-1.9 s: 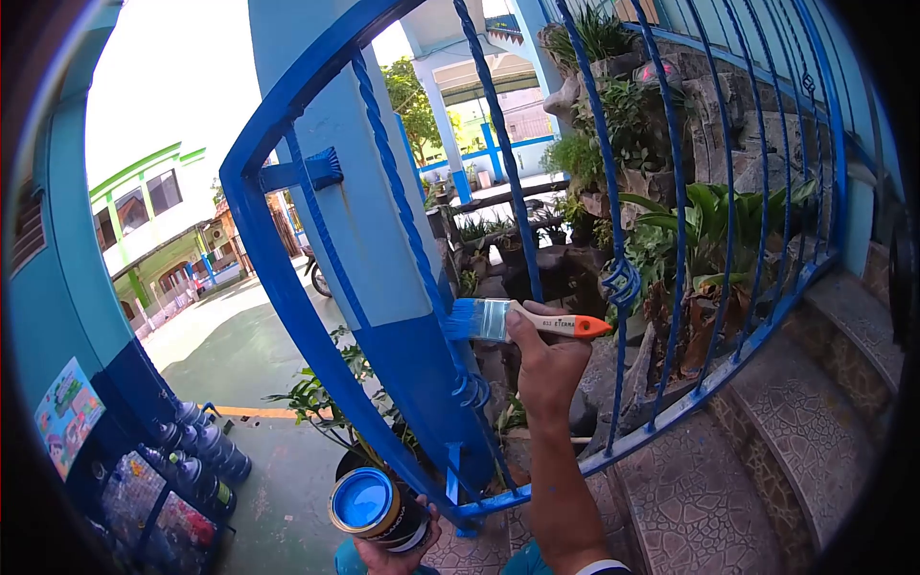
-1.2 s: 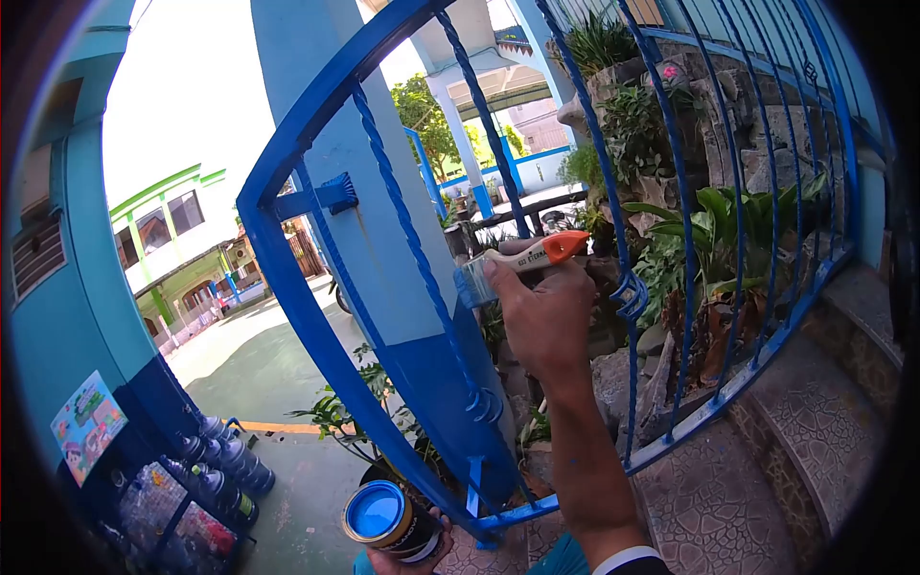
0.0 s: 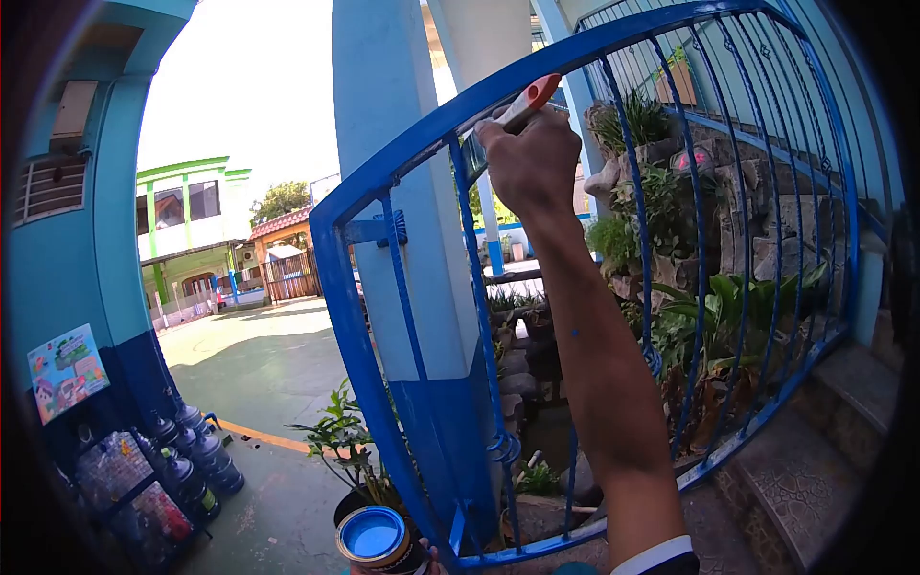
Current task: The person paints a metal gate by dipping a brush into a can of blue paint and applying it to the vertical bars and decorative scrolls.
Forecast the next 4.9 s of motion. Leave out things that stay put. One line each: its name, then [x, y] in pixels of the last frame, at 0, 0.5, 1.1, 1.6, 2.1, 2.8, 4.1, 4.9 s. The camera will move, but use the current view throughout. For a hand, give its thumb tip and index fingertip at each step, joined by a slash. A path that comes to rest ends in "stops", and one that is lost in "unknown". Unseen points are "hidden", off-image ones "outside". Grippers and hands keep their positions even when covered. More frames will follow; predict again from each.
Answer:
paintbrush with orange-tipped handle: [509, 118] [507, 114] [531, 147] [533, 230] [545, 437] [556, 464] [567, 286] [553, 319]
left hand: [360, 545]/[403, 535] [355, 547]/[403, 537] [357, 548]/[405, 537] [362, 546]/[408, 535] [384, 541]/[418, 531] stops
right hand: [482, 124]/[496, 130] [478, 113]/[494, 109] [504, 140]/[513, 131] [508, 229]/[518, 213] [531, 443]/[545, 428] [541, 463]/[555, 450] [549, 284]/[557, 265] [530, 321]/[540, 302]

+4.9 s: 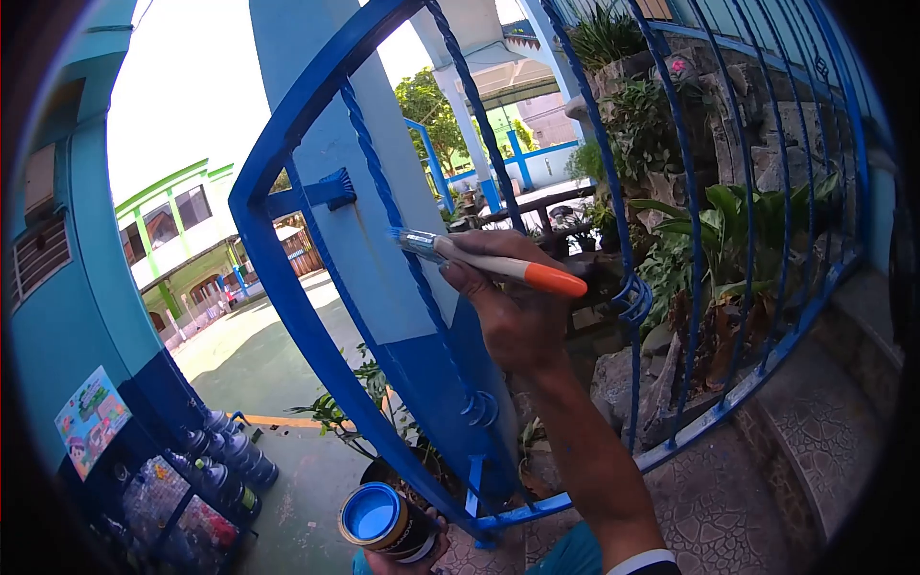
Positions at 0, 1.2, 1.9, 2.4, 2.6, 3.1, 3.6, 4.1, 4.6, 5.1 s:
paintbrush with orange-tipped handle: [477, 260] [513, 466] [413, 438] [414, 447] [438, 446] [439, 456] [514, 439] [502, 416] [487, 429] [502, 452]
open can of blue paint: [385, 522] [413, 492] [442, 495] [453, 501] [448, 501] [462, 504] [448, 499] [444, 500] [443, 498] [432, 500]
left hand: [371, 523]/[411, 509] [394, 482]/[432, 477] [407, 485]/[447, 472] [416, 490]/[451, 480] [408, 489]/[453, 479] [421, 491]/[463, 481] [404, 488]/[457, 479] [402, 488]/[452, 479] [401, 489]/[450, 480] [407, 488]/[445, 484]
right hand: [447, 267]/[455, 241] [502, 469]/[504, 462] [401, 445]/[413, 424] [403, 456]/[408, 440] [428, 446]/[439, 435] [432, 468]/[439, 447] [502, 457]/[531, 438] [494, 426]/[507, 409] [484, 431]/[495, 412] [498, 462]/[503, 458]

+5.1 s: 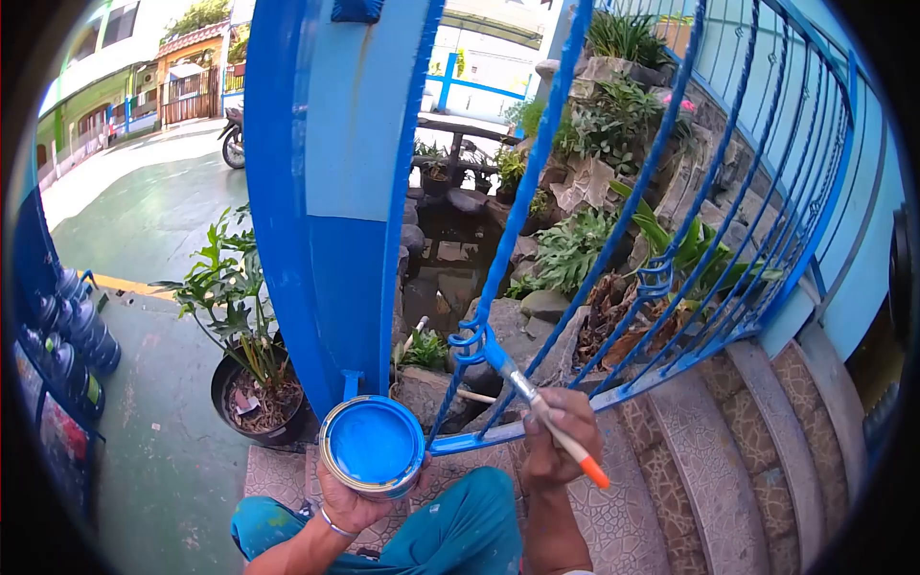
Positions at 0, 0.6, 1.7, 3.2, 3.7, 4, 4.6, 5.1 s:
paintbrush with orange-tipped handle: [538, 405] [531, 421] [538, 376] [548, 371] [549, 400] [505, 369] [463, 366] [463, 369]
left hand: [335, 429]/[390, 428] [342, 429]/[395, 430] [326, 427]/[388, 422] [312, 432]/[374, 416] [317, 435]/[370, 416] [320, 431]/[366, 416] stops
right hand: [523, 416]/[548, 413] [514, 424]/[537, 420] [544, 379]/[553, 372] [554, 377]/[573, 373] [556, 399]/[568, 397] [501, 370]/[511, 353] [460, 372]/[461, 352] [462, 377]/[458, 359]

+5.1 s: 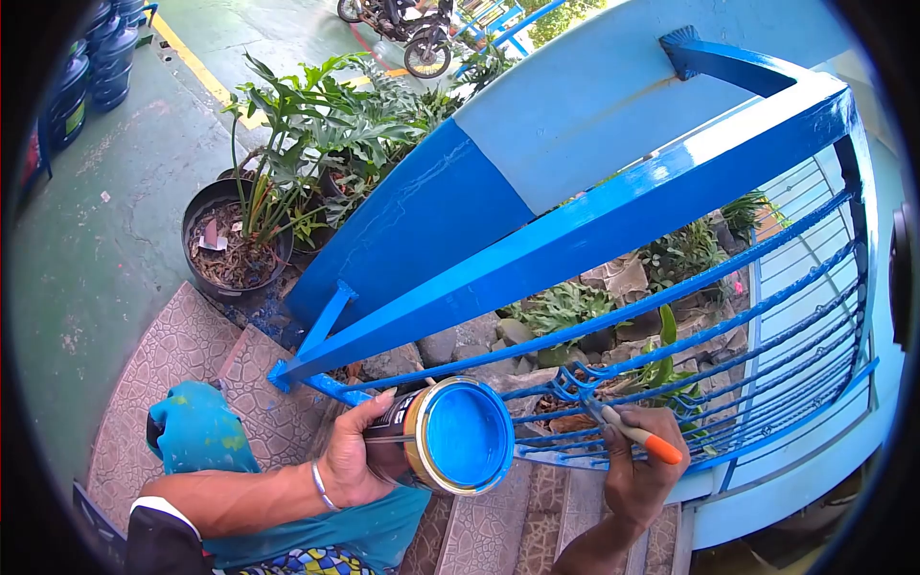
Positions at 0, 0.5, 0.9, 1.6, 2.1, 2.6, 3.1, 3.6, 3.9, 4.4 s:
paintbrush with orange-tipped handle: [618, 424] [620, 418] [611, 390] [600, 458] [555, 459] [560, 444] [585, 451] [550, 483] [495, 473] [460, 467]
open can of blue paint: [441, 437] [443, 439] [441, 438] [441, 435] [441, 429] [438, 430] [435, 430] [400, 425] hidden hidden
left hand: [389, 391]/[432, 397] [390, 392]/[432, 401] [385, 390]/[432, 400] [384, 384]/[433, 391] [381, 382]/[430, 390] [379, 380]/[426, 387] [376, 382]/[425, 387] [361, 385]/[419, 402] unknown
right hand: [605, 426]/[626, 417] [606, 420]/[631, 413] [586, 395]/[603, 378] [602, 458]/[618, 462] [543, 462]/[557, 469] [546, 447]/[552, 444] [564, 441]/[583, 437] [542, 476]/[556, 480] [494, 466]/[502, 471] [438, 460]/[448, 458]

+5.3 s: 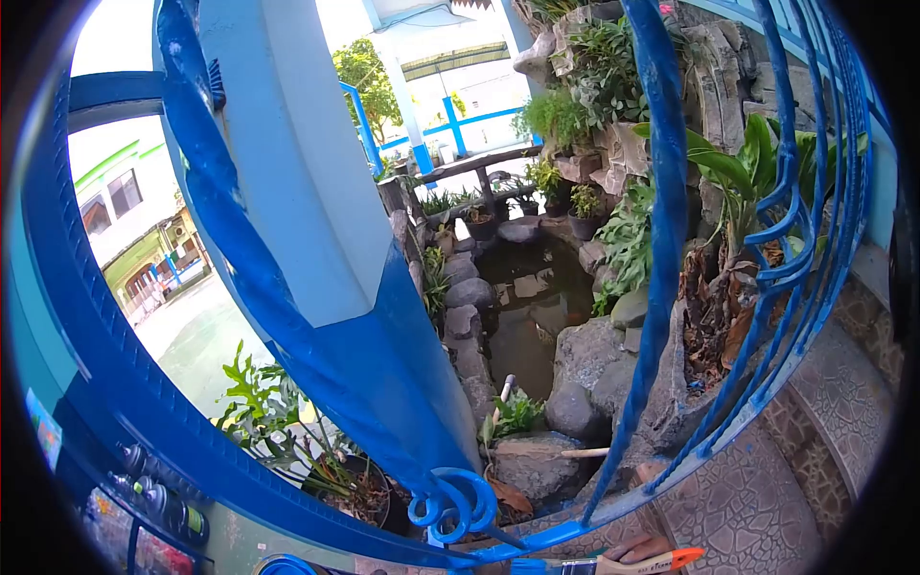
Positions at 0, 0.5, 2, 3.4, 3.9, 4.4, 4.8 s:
paintbrush with orange-tipped handle: [611, 566] [595, 528] [595, 560] outside outside outside outside
right hand: outside/[618, 559] [598, 542]/[631, 511] outside/[623, 563] outside outside/[507, 543] outside/[507, 550] outside/[494, 574]

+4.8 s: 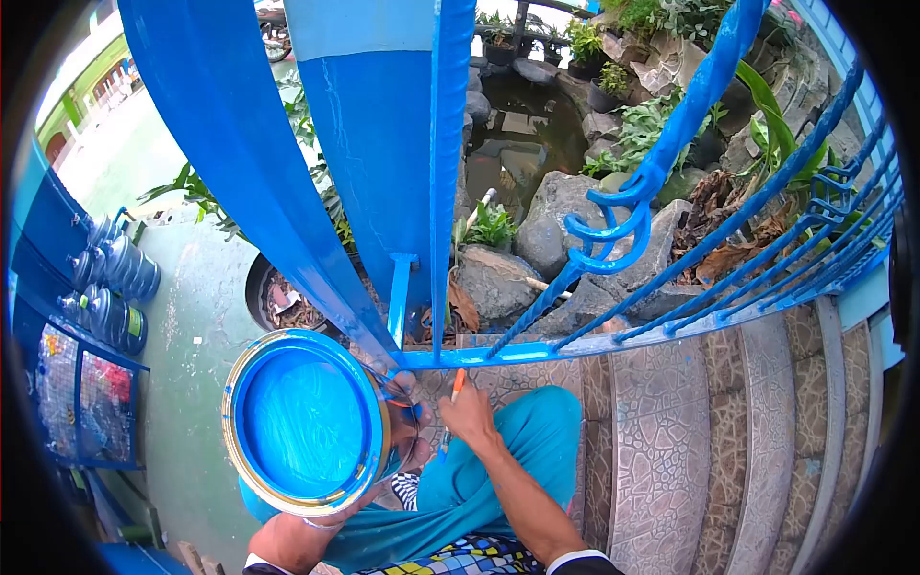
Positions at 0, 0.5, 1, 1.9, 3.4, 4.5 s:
paintbrush with orange-tipped handle: [453, 405] [584, 411] [683, 393] [613, 394] [755, 388] [532, 251]
open can of blue paint: [312, 421] [338, 408] [356, 400] [371, 401] [354, 404] [374, 410]
left hand: [304, 388]/[372, 373] [322, 379]/[382, 370] [304, 378]/[398, 375] [286, 383]/[380, 357] [296, 379]/[390, 369] [294, 382]/[363, 360]
right hand: [443, 398]/[456, 383] [588, 414]/[582, 396] [671, 415]/[717, 366] [587, 395]/[624, 385] [722, 403]/[798, 371] [576, 243]/[497, 220]

